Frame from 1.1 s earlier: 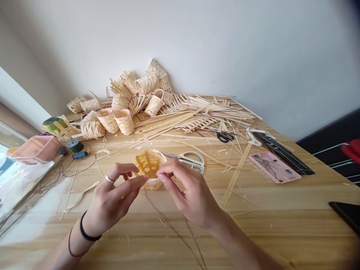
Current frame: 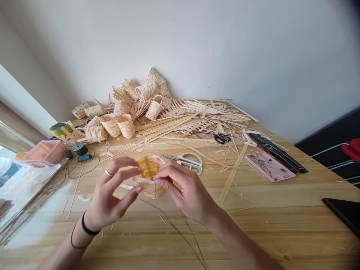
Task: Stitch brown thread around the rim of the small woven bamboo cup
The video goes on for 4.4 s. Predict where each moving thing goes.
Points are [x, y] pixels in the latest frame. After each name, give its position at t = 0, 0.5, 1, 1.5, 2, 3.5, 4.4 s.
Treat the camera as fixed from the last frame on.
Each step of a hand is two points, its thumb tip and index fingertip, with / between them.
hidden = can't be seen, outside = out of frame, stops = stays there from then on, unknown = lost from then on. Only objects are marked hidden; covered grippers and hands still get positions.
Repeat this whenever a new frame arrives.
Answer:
small woven bamboo cup: [151, 175] [148, 175] [148, 175] [146, 174] [142, 170] [140, 172] [139, 171]
brown thread: [178, 232] [177, 232] [182, 235] [182, 238] [178, 236] [181, 241] [181, 240]
flat white rim strip: [138, 181] [94, 196] [93, 197] stops
left hand: [138, 181]/[142, 171] [145, 187]/[149, 186] [146, 186]/[149, 187] [145, 182]/[147, 186] [142, 179]/[145, 183] [146, 183]/[147, 187] [144, 183]/[146, 185]
right hand: [158, 178]/[155, 184] [156, 180]/[154, 185] [154, 182]/[151, 187] [154, 178]/[151, 182] [159, 175]/[152, 177] [153, 184]/[154, 191] [152, 183]/[147, 180]

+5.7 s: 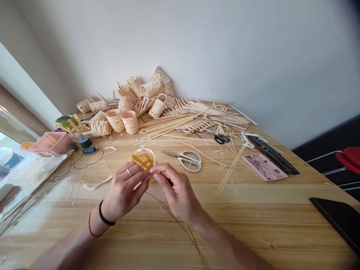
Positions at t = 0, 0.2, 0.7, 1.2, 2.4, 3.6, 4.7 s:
small woven bamboo cup: [143, 164] [146, 163] [143, 163] [143, 163] [144, 164] [150, 167] [141, 162]
left hand: [149, 175]/[152, 178] [151, 178]/[155, 180] [147, 173]/[151, 174] [148, 175]/[148, 177] [150, 177]/[148, 181] [155, 185]/[157, 188] [148, 173]/[151, 173]
right hand: [155, 173]/[149, 174] [155, 173]/[154, 176] [155, 175]/[151, 163] [158, 173]/[152, 161] [156, 174]/[150, 170] [159, 177]/[158, 182] [162, 168]/[162, 176]

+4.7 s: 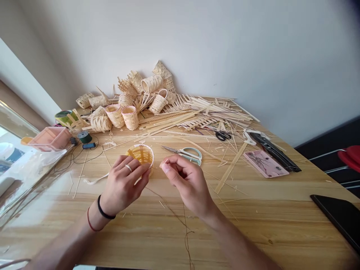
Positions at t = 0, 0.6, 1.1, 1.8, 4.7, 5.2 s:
small woven bamboo cup: [141, 158] [130, 154] [130, 154] [121, 144] [112, 146] [113, 146]
brown thread: [177, 217] [173, 200] [172, 196] [173, 202] hidden hidden
flat white rim strip: [97, 179] [90, 182] [89, 183] hidden hidden hidden
small bamboo needle: [165, 164] [161, 169] [161, 170] [163, 172] hidden hidden
left hand: [147, 170]/[151, 170] [135, 158]/[137, 158] [132, 155]/[133, 157] [121, 146]/[121, 148] [116, 145]/[117, 144] [116, 145]/[117, 148]

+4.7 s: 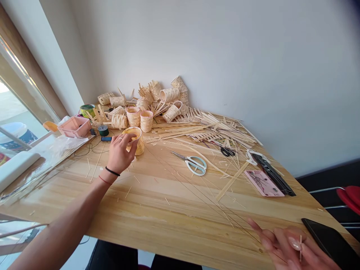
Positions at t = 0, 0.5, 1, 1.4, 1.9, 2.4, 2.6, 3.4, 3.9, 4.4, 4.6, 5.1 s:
small woven bamboo cup: [133, 140] [134, 141] [135, 141] [147, 148] [156, 151] [155, 151] [153, 151] [153, 150] [153, 150] [151, 150] [152, 151] [156, 152]
brown thread: hidden hidden [188, 190] [171, 177] [165, 168] [166, 170] [167, 169] [176, 173] [182, 174] [189, 179] [185, 178] [168, 171]
flat white rim strip: hidden hidden hidden [111, 168] [119, 165] [121, 165] [121, 164] [120, 165] [120, 165] [118, 166] [119, 166] [122, 164]
small bamboo needle: hidden hidden [257, 211] [179, 152] hidden hidden hidden [183, 153] [186, 152] hidden hidden hidden
left hand: [137, 140]/[137, 139] [137, 140]/[137, 143] [140, 142]/[139, 145] [153, 154]/[153, 156] [160, 162]/[162, 163] [159, 161]/[161, 162] [157, 160]/[161, 159] [158, 159]/[161, 160] [157, 159]/[160, 160] [156, 158]/[159, 159] [156, 159]/[159, 160] [160, 163]/[164, 164]

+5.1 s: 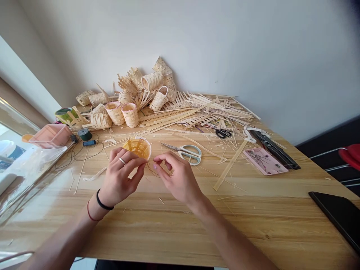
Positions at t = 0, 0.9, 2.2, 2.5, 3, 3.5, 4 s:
brown thread: [154, 171] [159, 171] [159, 163] [152, 169] [154, 167] [172, 154] [191, 154]
left hand: [143, 164]/[146, 164] [141, 161]/[143, 163] [141, 162]/[145, 163] [144, 164]/[148, 166] [144, 165]/[147, 166] [141, 163]/[144, 165] [137, 160]/[138, 164]
right hand: [154, 164]/[153, 163] [180, 146]/[180, 149] [179, 147]/[176, 146] [151, 165]/[150, 165] [160, 160]/[159, 165] [200, 137]/[201, 139] [235, 131]/[234, 133]

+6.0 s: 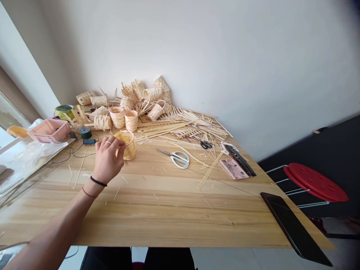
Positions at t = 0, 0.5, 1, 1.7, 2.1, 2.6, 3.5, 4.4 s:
small woven bamboo cup: [125, 145] [121, 143] [155, 167] [161, 174] [161, 176] [162, 176] [163, 172] [165, 172]
brown thread: hidden hidden hidden [226, 178] [225, 178] [226, 179] [229, 180] [235, 192]
flat white rim strip: hidden hidden [105, 169] [124, 160] [125, 160] [125, 160] [126, 162] [123, 166]
left hand: [124, 146]/[125, 149] [117, 141]/[118, 143] [149, 173]/[152, 176] [153, 187]/[159, 188] [153, 188]/[161, 191] [152, 189]/[161, 191] [154, 184]/[160, 186] [157, 181]/[163, 184]

